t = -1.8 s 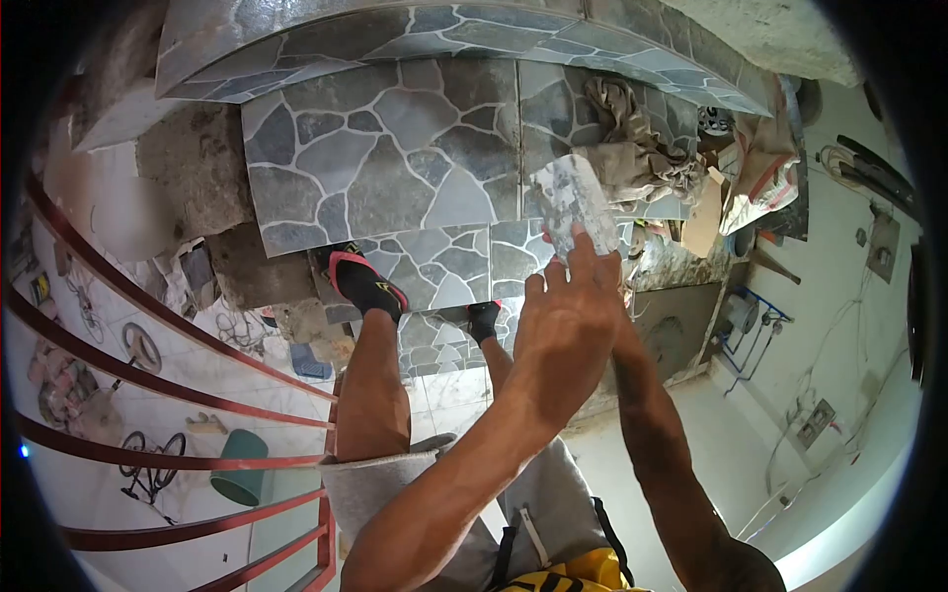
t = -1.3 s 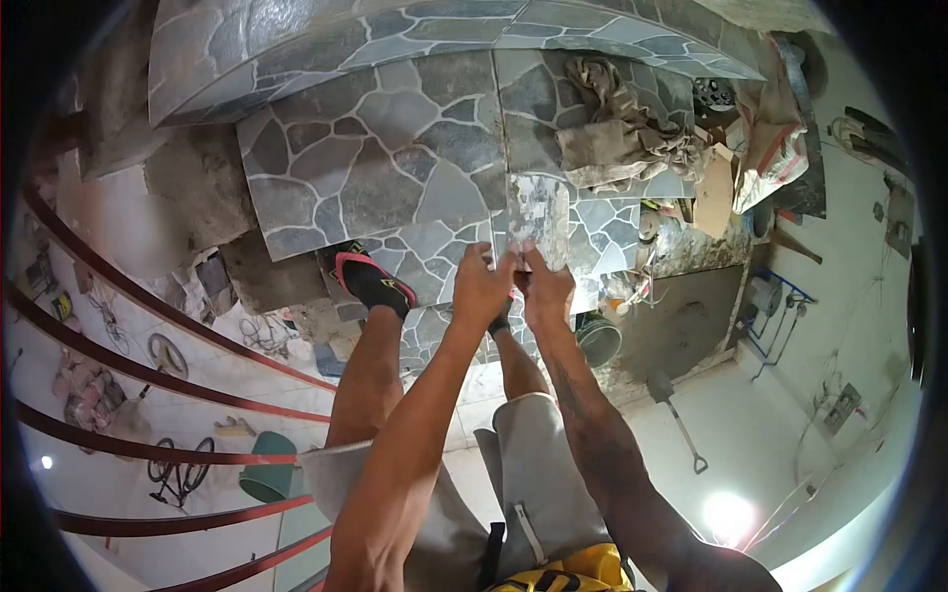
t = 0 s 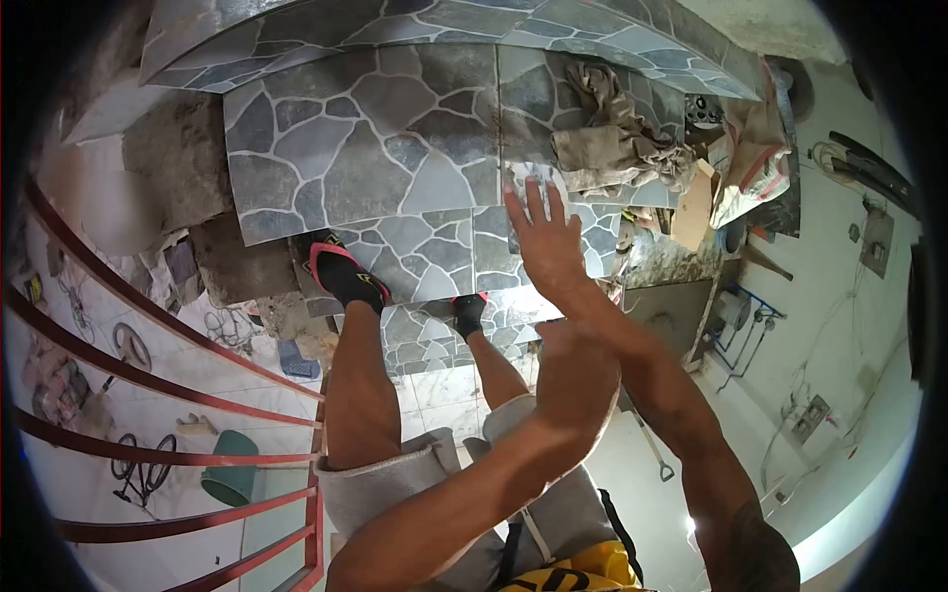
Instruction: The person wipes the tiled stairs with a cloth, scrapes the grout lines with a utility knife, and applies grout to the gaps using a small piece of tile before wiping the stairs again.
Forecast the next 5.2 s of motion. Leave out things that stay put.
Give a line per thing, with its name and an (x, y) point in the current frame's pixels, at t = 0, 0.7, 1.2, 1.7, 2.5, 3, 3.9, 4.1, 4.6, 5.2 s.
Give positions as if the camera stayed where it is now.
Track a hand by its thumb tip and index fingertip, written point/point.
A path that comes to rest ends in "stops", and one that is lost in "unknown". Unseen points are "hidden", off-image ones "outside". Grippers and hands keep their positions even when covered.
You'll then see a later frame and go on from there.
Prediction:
grout-smeared rectangular scraper: (535, 203) (530, 190) (535, 186) (535, 168) (536, 161) (550, 159) (519, 218) (512, 212) (499, 183) (503, 175)
left hand: (588, 364)/(580, 355) (553, 376)/(549, 367) (535, 375)/(533, 366) (533, 383)/(531, 370) (532, 387)/(526, 374) (529, 387)/(528, 374) (549, 237)/(518, 229) (562, 255)/(536, 227) (529, 298)/(517, 283) (526, 276)/(519, 256)
right hand: (525, 232)/(510, 186) (524, 229)/(507, 183) (521, 218)/(511, 178) (528, 203)/(512, 162) (537, 204)/(511, 153) (543, 211)/(525, 155) (499, 311)/(525, 245) (502, 272)/(511, 241) (513, 195)/(498, 183) (516, 180)/(502, 172)

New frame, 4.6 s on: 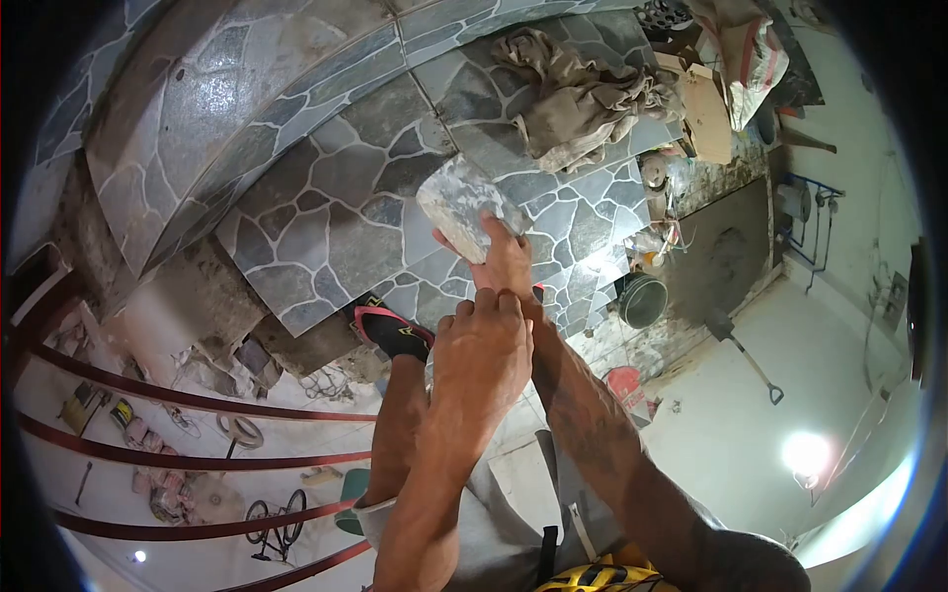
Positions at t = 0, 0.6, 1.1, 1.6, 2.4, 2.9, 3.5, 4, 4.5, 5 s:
grout-smeared rectangular scraper: (471, 209) (469, 202) (458, 176) (495, 278) hidden hidden hidden hidden (487, 417) (512, 341)
dirty beige cloth: (585, 104) (585, 104) (585, 104) (585, 104) (273, 375) (637, 64) (423, 118) (530, 74) (538, 141) (544, 143)
left hand: (524, 324)/(508, 314) (509, 309)/(494, 295) (495, 293)/(479, 269) (470, 281)/(443, 276) (590, 415)/(589, 403) (565, 412)/(559, 422) (575, 403)/(574, 392) (557, 393)/(557, 400) (548, 378)/(548, 379) (492, 354)/(491, 325)
right hand: (486, 217)/(472, 207) (481, 203)/(471, 196) (466, 198)/(466, 191) (585, 171)/(571, 166) (285, 419)/(253, 403) (617, 93)/(616, 73) (401, 204)/(407, 190) (490, 125)/(507, 113) (507, 220)/(500, 180) (504, 218)/(497, 175)

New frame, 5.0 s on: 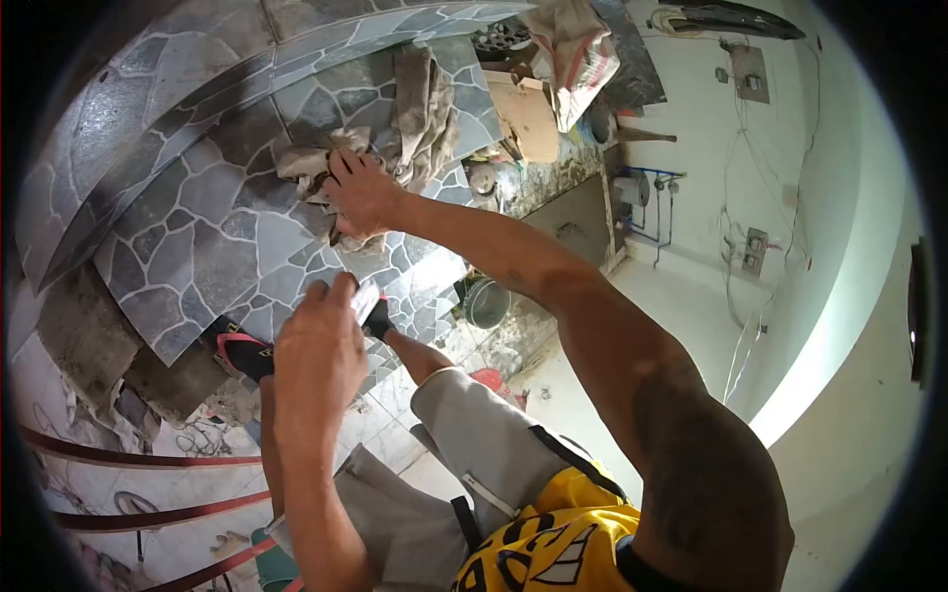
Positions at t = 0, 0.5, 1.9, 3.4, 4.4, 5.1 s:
grout-smeared rectangular scraper: (361, 302) (300, 290) (272, 308) hidden (331, 151) (450, 130)
dirty beige cloth: (378, 152) (381, 170) (365, 130) (291, 246) (522, 375) (288, 320)
left hand: (346, 317)/(342, 291) (284, 300)/(259, 265) (243, 301)/(231, 253) (292, 272)/(265, 245) (613, 509)/(677, 446) (276, 401)/(267, 371)
right hand: (345, 220)/(338, 184) (342, 213)/(334, 177) (304, 156)/(316, 139) (299, 184)/(286, 185) (355, 145)/(351, 146) (472, 121)/(465, 124)

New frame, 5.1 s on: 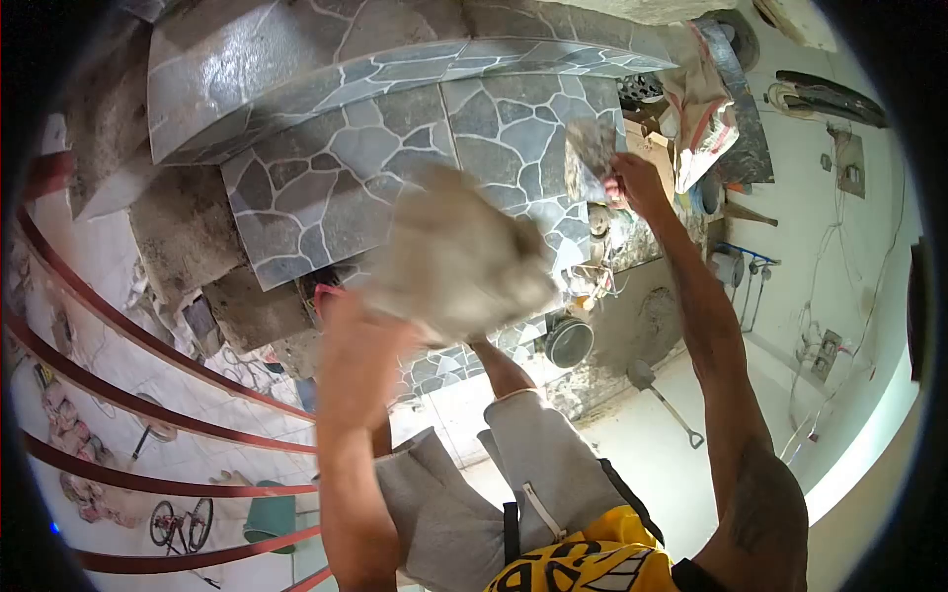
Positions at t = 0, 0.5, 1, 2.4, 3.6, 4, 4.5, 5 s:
grout-smeared rectangular scraper: (591, 161) (569, 333) (594, 345) (599, 423) (606, 422) (616, 436) (618, 436) (615, 444)
dirty beige cloth: (456, 259) (359, 191) (395, 170) (617, 192) (611, 193) (598, 178) (587, 205) (621, 192)
left hand: (406, 332)/(411, 301) (436, 140)/(413, 116) (459, 157)/(451, 124) (622, 184)/(633, 163) (608, 201)/(622, 176) (625, 140)/(633, 118) (557, 205)/(585, 188) (614, 195)/(629, 174)
right hand: (612, 158)/(605, 160) (589, 332)/(583, 334) (611, 342)/(605, 343) (614, 425)/(605, 427) (622, 422)/(613, 423) (630, 437)/(621, 438) (631, 436)/(623, 437) (628, 442)/(620, 444)

